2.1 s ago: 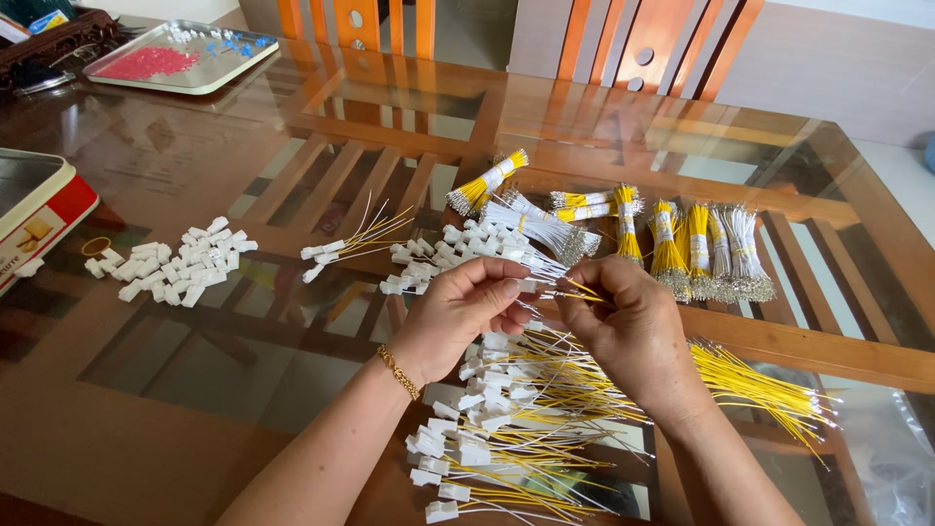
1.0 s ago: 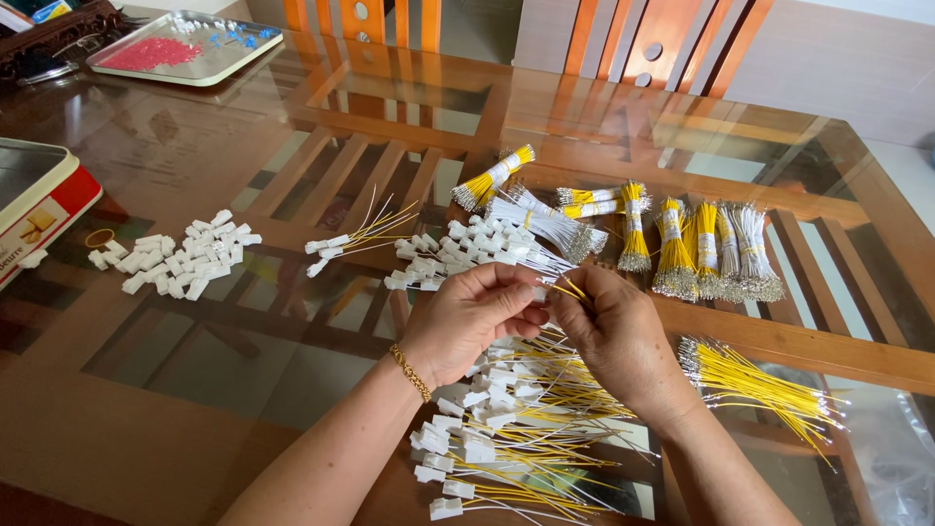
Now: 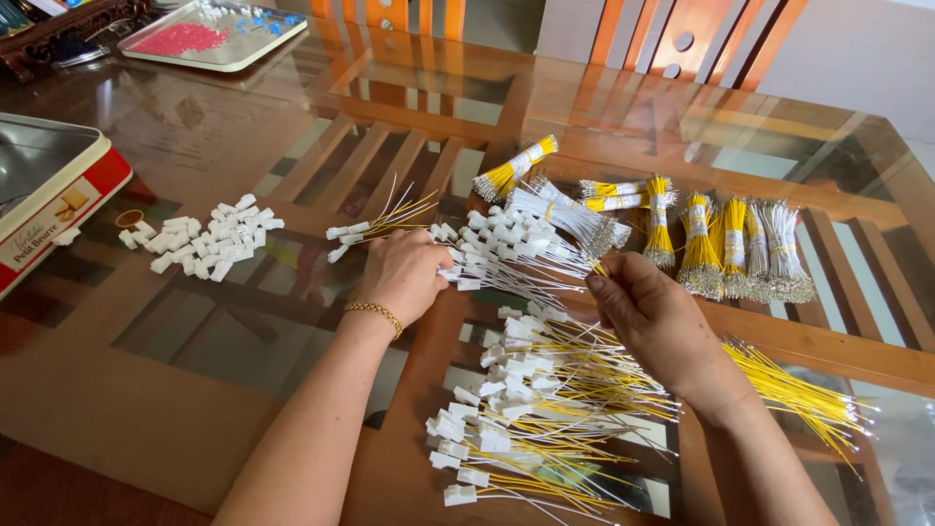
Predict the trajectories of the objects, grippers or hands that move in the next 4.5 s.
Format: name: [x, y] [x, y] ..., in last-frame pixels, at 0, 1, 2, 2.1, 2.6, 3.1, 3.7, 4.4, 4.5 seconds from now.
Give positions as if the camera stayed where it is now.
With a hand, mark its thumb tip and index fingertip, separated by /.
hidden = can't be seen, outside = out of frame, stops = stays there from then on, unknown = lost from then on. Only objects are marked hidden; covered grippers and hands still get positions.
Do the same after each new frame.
small bunch of yellow wires: [599, 269] [621, 267] [600, 277] [593, 280] [606, 263] [618, 257] [582, 289] [593, 284] [597, 280]
white connector with wire: [449, 272] [541, 255] [557, 282] [556, 283] [555, 294] [537, 310] [537, 310] hidden hidden
white connector with wire: hidden hidden hidden hidden hidden hidden hidden [431, 260] [441, 243]
left hand: [446, 282]/[447, 271] [524, 260]/[530, 245] [539, 276]/[547, 267] [539, 277]/[547, 268] [546, 292]/[547, 283] [465, 285]/[467, 274] [491, 272]/[496, 267] [420, 268]/[424, 265] [431, 251]/[439, 240]
right hand: [595, 283]/[588, 289] [588, 281]/[588, 277] [582, 294]/[584, 296] [572, 292]/[574, 300] [593, 276]/[590, 283] [616, 270]/[614, 268] [569, 299]/[570, 287] [570, 296]/[567, 295] [568, 293]/[565, 298]

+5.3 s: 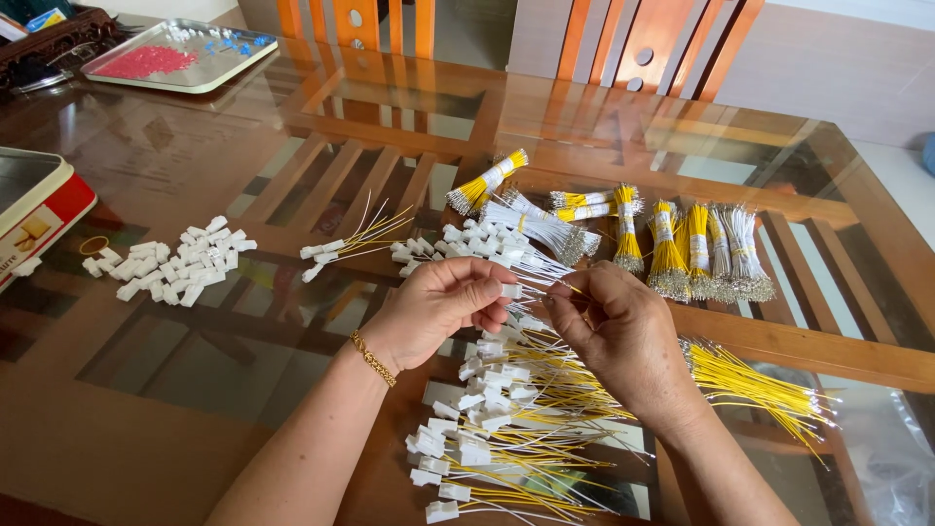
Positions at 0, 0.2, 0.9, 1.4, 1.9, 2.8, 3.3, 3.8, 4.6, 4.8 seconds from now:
small bunch of yellow wires: [573, 289] [572, 289] [558, 291] [548, 294] [550, 308] [567, 299] [555, 305] [550, 305] hidden hidden
small bunch of yellow wires: hidden hidden hidden hidden hidden hidden hidden hidden [731, 361] [763, 322]
white connector with wire: [510, 291] [512, 292] [517, 294] [523, 301] [528, 322] hidden hidden hidden hidden hidden
white connector with wire: hidden hidden hidden hidden [461, 306] [522, 290] [527, 293] [529, 298] [533, 319] [533, 319]
white connector with wire: hidden hidden hidden hidden hidden hidden hidden hidden [435, 277] [419, 288]
left hand: [488, 278]/[496, 270] [501, 287]/[510, 281] [502, 284]/[514, 283] [509, 288]/[519, 289] [456, 313]/[457, 307] [509, 287]/[523, 276] [511, 286]/[524, 278] [519, 293]/[529, 284] [433, 292]/[434, 276] [416, 305]/[413, 286]
right hand: [553, 304]/[560, 297] [551, 308]/[560, 299] [547, 310]/[549, 308] [543, 314]/[544, 306] [552, 321]/[537, 304] [555, 309]/[559, 297] [552, 307]/[551, 305] [551, 304]/[551, 298] [735, 367]/[741, 359] [775, 349]/[771, 335]

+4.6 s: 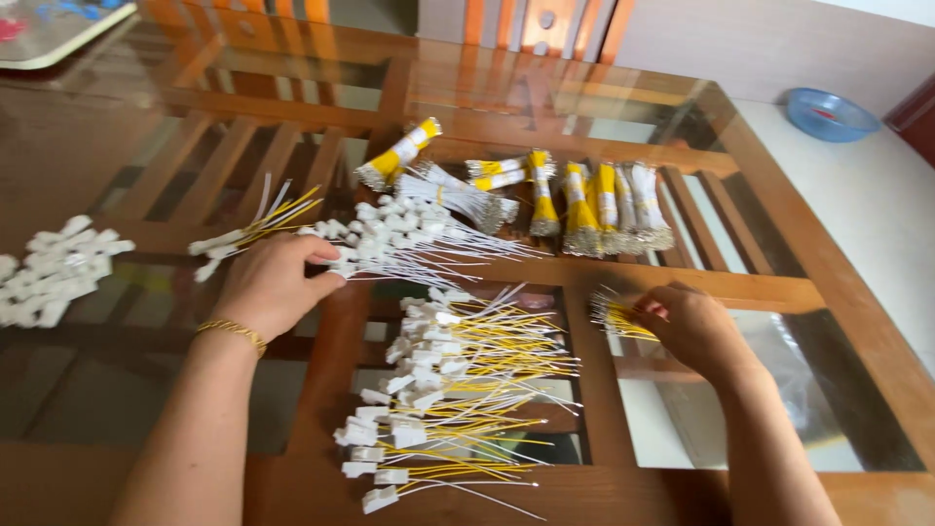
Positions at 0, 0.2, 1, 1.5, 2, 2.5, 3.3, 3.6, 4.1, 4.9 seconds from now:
small bunch of yellow wires: [631, 314] [655, 275] [511, 249] [498, 259] [504, 260] [491, 266] [478, 268] [467, 291] [473, 260] [475, 269]
white connector with wire: [339, 264] [324, 277] [405, 257] [438, 267] [439, 268] [439, 273] [443, 279] [433, 300] [433, 300] hidden
white connector with wire: hidden hidden hidden hidden hidden hidden hidden hidden [343, 270] [434, 278]
left hand: [338, 280]/[338, 263] [322, 297]/[316, 276] [411, 270]/[410, 246] [420, 264]/[437, 254] [421, 266]/[439, 256] [420, 268]/[437, 258] [427, 274]/[441, 268] [342, 267]/[345, 257] [332, 275]/[342, 276] [433, 286]/[439, 275]
right hand: [635, 319]/[640, 311] [665, 299]/[662, 287] [483, 267]/[480, 266] [472, 274]/[471, 271] [472, 276]/[473, 269] [469, 283]/[472, 284] [465, 287]/[465, 285] [471, 307]/[471, 341] [474, 280]/[473, 278] [458, 294]/[461, 297]

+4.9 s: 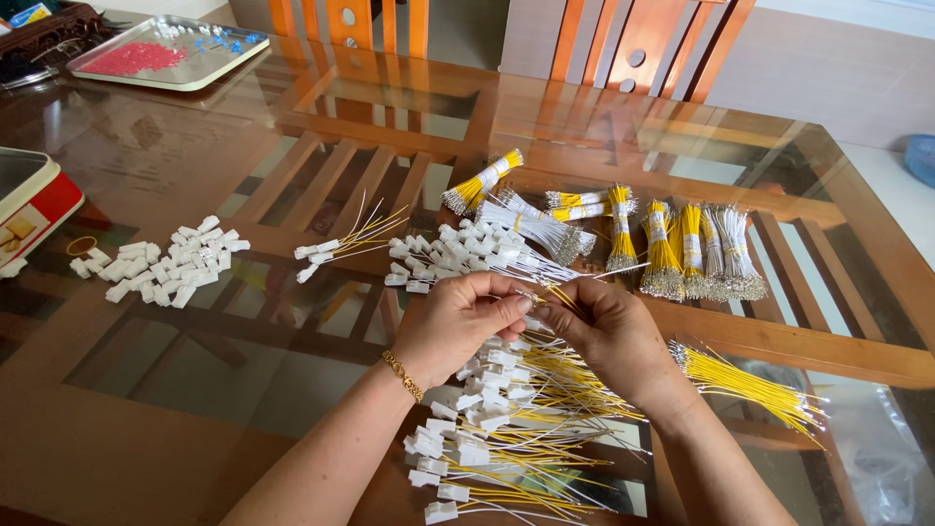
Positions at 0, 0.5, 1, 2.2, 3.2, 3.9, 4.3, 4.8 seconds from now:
small bunch of yellow wires: [562, 295] [572, 290] [580, 286] [575, 286] [558, 310] [566, 292] [562, 296] [568, 291]
white connector with wire: [523, 300] [520, 300] [518, 293] [520, 298] [524, 322] hidden hidden hidden
white connector with wire: hidden hidden hidden hidden [414, 270] [473, 270] [524, 302] [518, 300]
left hand: [523, 307]/[527, 297] [516, 304]/[525, 288] [506, 285]/[515, 267] [509, 281]/[516, 269] [402, 279]/[405, 265] [473, 285]/[482, 260] [515, 306]/[523, 301] [515, 301]/[526, 292]
right hand: [544, 318]/[547, 321] [549, 309]/[557, 313] [552, 306]/[559, 313] [552, 312]/[554, 313] [557, 328]/[572, 352] [545, 307]/[545, 301] [545, 316]/[548, 316] [546, 305]/[547, 309]

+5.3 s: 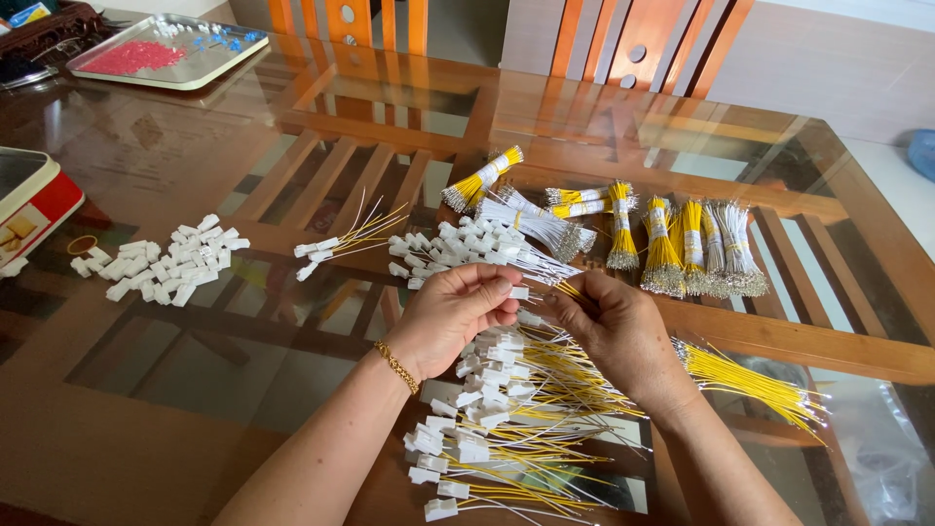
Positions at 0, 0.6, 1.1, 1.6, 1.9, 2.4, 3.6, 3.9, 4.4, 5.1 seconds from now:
small bunch of yellow wires: [570, 289] [560, 289] [552, 300] [575, 273] [573, 288] [605, 272] [631, 278] [622, 281] [591, 288] [584, 288]
white connector with wire: [519, 292] [525, 300] [523, 317] [544, 444] stops
white connector with wire: hidden hidden hidden [437, 281] [418, 279] [434, 271] [514, 269] [527, 268] [530, 287] [537, 295]
left hand: [508, 284]/[517, 275] [515, 287]/[523, 282] [482, 267]/[485, 256] [432, 292]/[434, 276] [411, 287]/[412, 278] [411, 282]/[435, 272] [509, 277]/[518, 252] [521, 279]/[527, 257] [517, 290]/[529, 269] [523, 293]/[533, 279]
right hand: [555, 308]/[557, 307] [545, 314]/[551, 319] [548, 320]/[555, 338] [566, 289]/[560, 298] [566, 308]/[564, 314] [593, 279]/[585, 289] [612, 297]/[605, 307] [586, 293]/[588, 304] [570, 301]/[572, 292] [579, 307]/[573, 306]

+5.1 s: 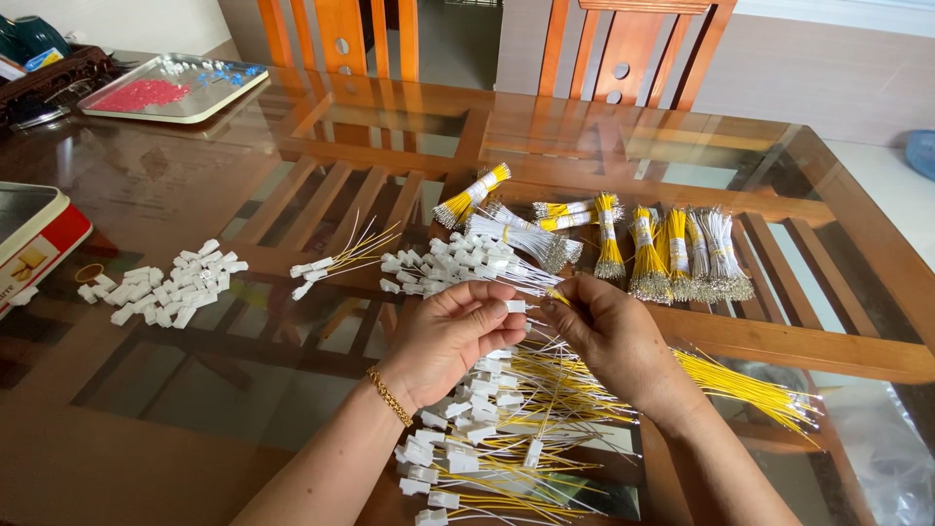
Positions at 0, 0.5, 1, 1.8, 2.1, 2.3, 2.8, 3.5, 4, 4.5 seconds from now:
small bunch of yellow wires: [558, 297] [551, 310] [575, 287] [558, 289] [565, 282] [566, 293] [569, 289] [575, 287] [569, 293] [553, 297]
white connector with wire: [514, 305] [520, 313] [510, 325] [510, 325] [510, 325] [510, 325] hidden hidden hidden hidden
white connector with wire: hidden hidden hidden [434, 276] [439, 282] [465, 281] [505, 304] [503, 300] [508, 304] [507, 307]
left hand: [499, 304]/[510, 290] [508, 311]/[517, 301] [466, 298]/[480, 280] [436, 290]/[442, 281] [438, 289]/[441, 277] [460, 296]/[466, 279] [493, 309]/[501, 297] [487, 299]/[501, 286] [488, 301]/[505, 293] [489, 305]/[503, 296]
right hand: [553, 315]/[549, 314] [544, 324]/[545, 309] [562, 302]/[566, 312] [542, 309]/[543, 309] [540, 313]/[538, 310] [533, 308]/[532, 311] [535, 311]/[539, 316] [538, 309]/[542, 306] [540, 312]/[544, 308] [534, 319]/[537, 317]

